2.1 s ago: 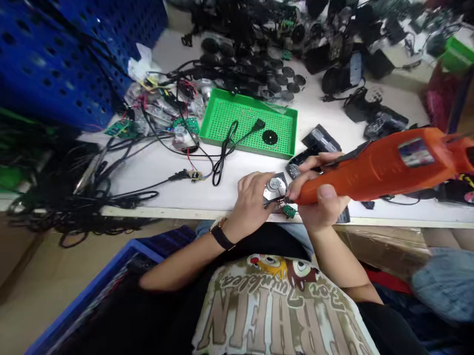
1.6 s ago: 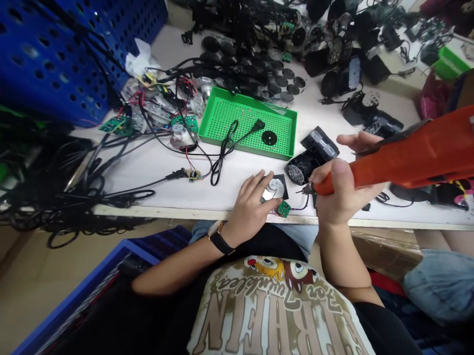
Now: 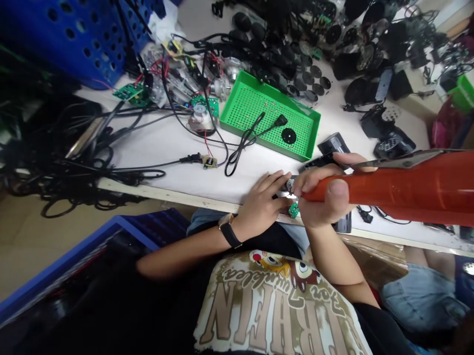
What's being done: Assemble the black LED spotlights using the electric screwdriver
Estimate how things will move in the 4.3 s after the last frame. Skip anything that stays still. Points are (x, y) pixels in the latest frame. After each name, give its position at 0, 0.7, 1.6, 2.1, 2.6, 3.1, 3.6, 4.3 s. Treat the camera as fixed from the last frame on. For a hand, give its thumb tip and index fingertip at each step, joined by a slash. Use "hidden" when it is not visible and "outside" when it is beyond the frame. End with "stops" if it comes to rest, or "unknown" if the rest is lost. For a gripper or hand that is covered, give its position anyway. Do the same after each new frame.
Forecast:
orange electric screwdriver: (404, 188) (377, 184) (452, 180) (467, 158) outside (428, 157) (436, 169) (428, 173)
left hand: (284, 201)/(291, 203) (285, 200)/(293, 202) (274, 205)/(285, 198) (280, 195)/(288, 178) (287, 191)/(293, 178) (290, 192)/(295, 177) (287, 189)/(294, 178) (286, 189)/(295, 179)
right hand: (335, 181)/(344, 164) (314, 176)/(318, 169) (389, 174)/(397, 152) outside/(422, 139) outside/(388, 135) (346, 175)/(361, 147) (364, 170)/(361, 156) (357, 172)/(353, 159)

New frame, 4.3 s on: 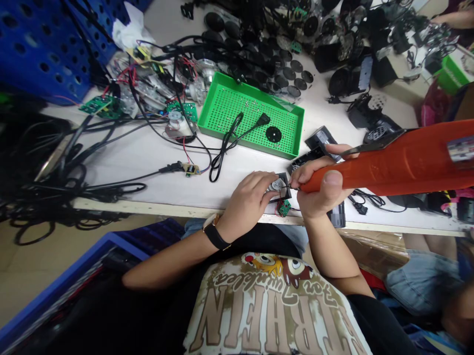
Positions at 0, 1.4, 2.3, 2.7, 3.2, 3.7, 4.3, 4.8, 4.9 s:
orange electric screwdriver: (404, 163) (373, 166) (336, 154) (441, 159) (380, 157) (368, 142) (413, 119) (394, 97) (392, 98)
white LED plate with motor: (278, 185) hidden hidden (277, 189) (277, 189) (287, 184) (256, 188) stops
left hand: (274, 190)/(281, 178) (275, 191)/(280, 184) (274, 189)/(278, 185) (277, 194)/(281, 179) (278, 192)/(280, 181) (286, 188)/(284, 186) (253, 190)/(264, 175) (251, 188)/(262, 171) (251, 188)/(261, 171)
right hand: (333, 168)/(332, 154) (300, 179)/(292, 171) (266, 179)/(264, 167) (377, 171)/(366, 153) (336, 168)/(325, 155) (324, 160)/(303, 162) (356, 149)/(347, 127) (340, 133)/(343, 115) (335, 140)/(356, 115)

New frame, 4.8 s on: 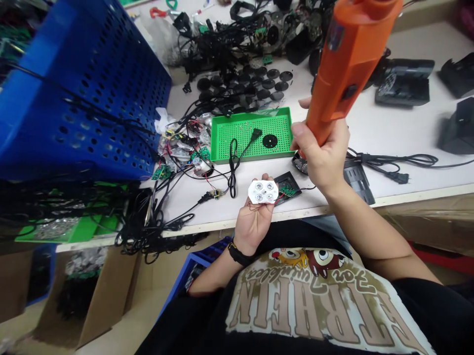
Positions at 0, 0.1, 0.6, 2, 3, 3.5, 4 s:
orange electric screwdriver: (344, 59) (342, 61) (293, 51) (293, 51) (293, 51) (293, 51) (396, 114)
white LED plate with motor: (263, 192) (264, 192) (292, 190) (283, 191) stops
black perforated disc: (270, 141) (270, 141) (270, 141) (272, 153) (258, 182) (263, 185) (281, 187)
left hand: (260, 193)/(264, 176) (260, 193)/(263, 176) (271, 188)/(277, 179) (262, 166)/(273, 157) (268, 194)/(257, 171) (271, 196)/(260, 174) (288, 199)/(279, 177)
right hand: (292, 124)/(297, 104) (291, 131)/(307, 98) (292, 203)/(281, 181) (290, 182)/(286, 171) (284, 198)/(276, 183) (288, 123)/(314, 76) (325, 148)/(317, 123)

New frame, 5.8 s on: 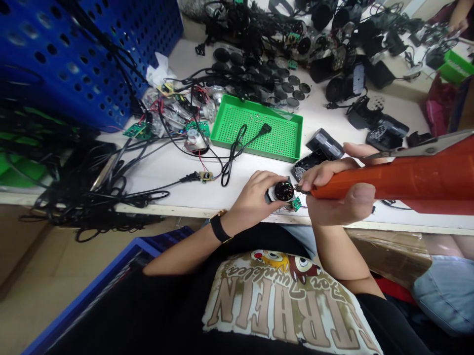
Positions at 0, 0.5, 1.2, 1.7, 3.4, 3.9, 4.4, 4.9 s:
orange electric screwdriver: (411, 177) (435, 185) (450, 200) (446, 187) (412, 174) (342, 46) stops
white LED plate with motor: (278, 194) (283, 204) (283, 206) (280, 193) (280, 193) (282, 189) (306, 200) outside
black perforated disc: (284, 190) (288, 202) (292, 203) (283, 190) (284, 190) (283, 181) (308, 191) outside
small green wired circuit board: (295, 203) (295, 203) (295, 203) (295, 203) (295, 203) (295, 203) (367, 176) (450, 144)
left hand: (287, 201)/(288, 182) (288, 213)/(296, 192) (292, 209)/(299, 193) (286, 202)/(288, 181) (286, 201)/(288, 179) (291, 198)/(281, 173) (315, 221)/(301, 183) (321, 174)/(311, 161)
right hand: (354, 188)/(349, 156) (382, 188)/(376, 148) (401, 198)/(395, 152) (430, 188)/(410, 147) (333, 172)/(312, 176) (320, 178)/(341, 159) (319, 211)/(322, 211) outside

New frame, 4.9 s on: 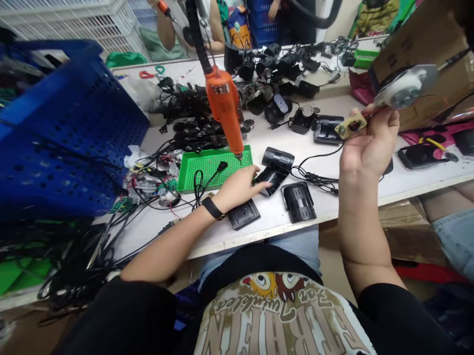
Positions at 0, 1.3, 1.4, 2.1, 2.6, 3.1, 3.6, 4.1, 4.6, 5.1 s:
white LED plate with motor: (404, 89) (234, 215) (224, 213) (219, 207) (220, 205) (221, 204) (223, 207) (211, 198) (218, 202) (221, 204)
black spotlight housing half with lens: (270, 179) (232, 203) (231, 204) (236, 208) (234, 208) (234, 208) (233, 208) (217, 197) (227, 201) (229, 203)
small green wired circuit board: (351, 124) (254, 206) (250, 210) hidden hidden hidden hidden (245, 198) (228, 220) (232, 221)
left hand: (272, 185)/(263, 177) (194, 186)/(231, 182) (193, 188)/(230, 183) (200, 189)/(225, 185) (203, 186)/(222, 192) (203, 186)/(222, 190) (219, 190)/(222, 192) (204, 180)/(206, 183) (212, 186)/(215, 181) (213, 190)/(217, 183)
right hand: (386, 107)/(386, 111) (239, 202)/(245, 200) (234, 199)/(237, 201) (231, 197)/(232, 201) (232, 195)/(230, 199) (233, 193)/(231, 198) (233, 196)/(233, 200) (248, 199)/(248, 201) (230, 208)/(230, 214) (223, 201)/(236, 186)

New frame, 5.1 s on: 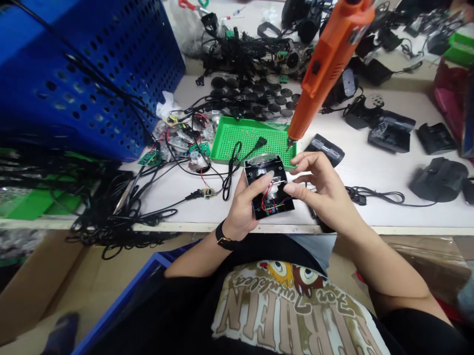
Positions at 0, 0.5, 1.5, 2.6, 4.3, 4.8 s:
white LED plate with motor: (271, 189) (272, 196) (272, 199) hidden (259, 204) hidden
black spotlight housing half with lens: (269, 187) (272, 194) (274, 198) (262, 196) (262, 205) (259, 199)
small green wired circuit board: (273, 209) (275, 222) (275, 222) hidden (260, 227) (262, 227)
left hand: (270, 172)/(268, 163) (285, 197)/(261, 159) (249, 180)/(263, 158) (241, 173)/(256, 159) (243, 166)/(268, 171) (265, 200)/(276, 173)
right hand: (280, 189)/(294, 174) (280, 198)/(272, 167) (280, 198)/(269, 167) (262, 203)/(252, 203) unknown

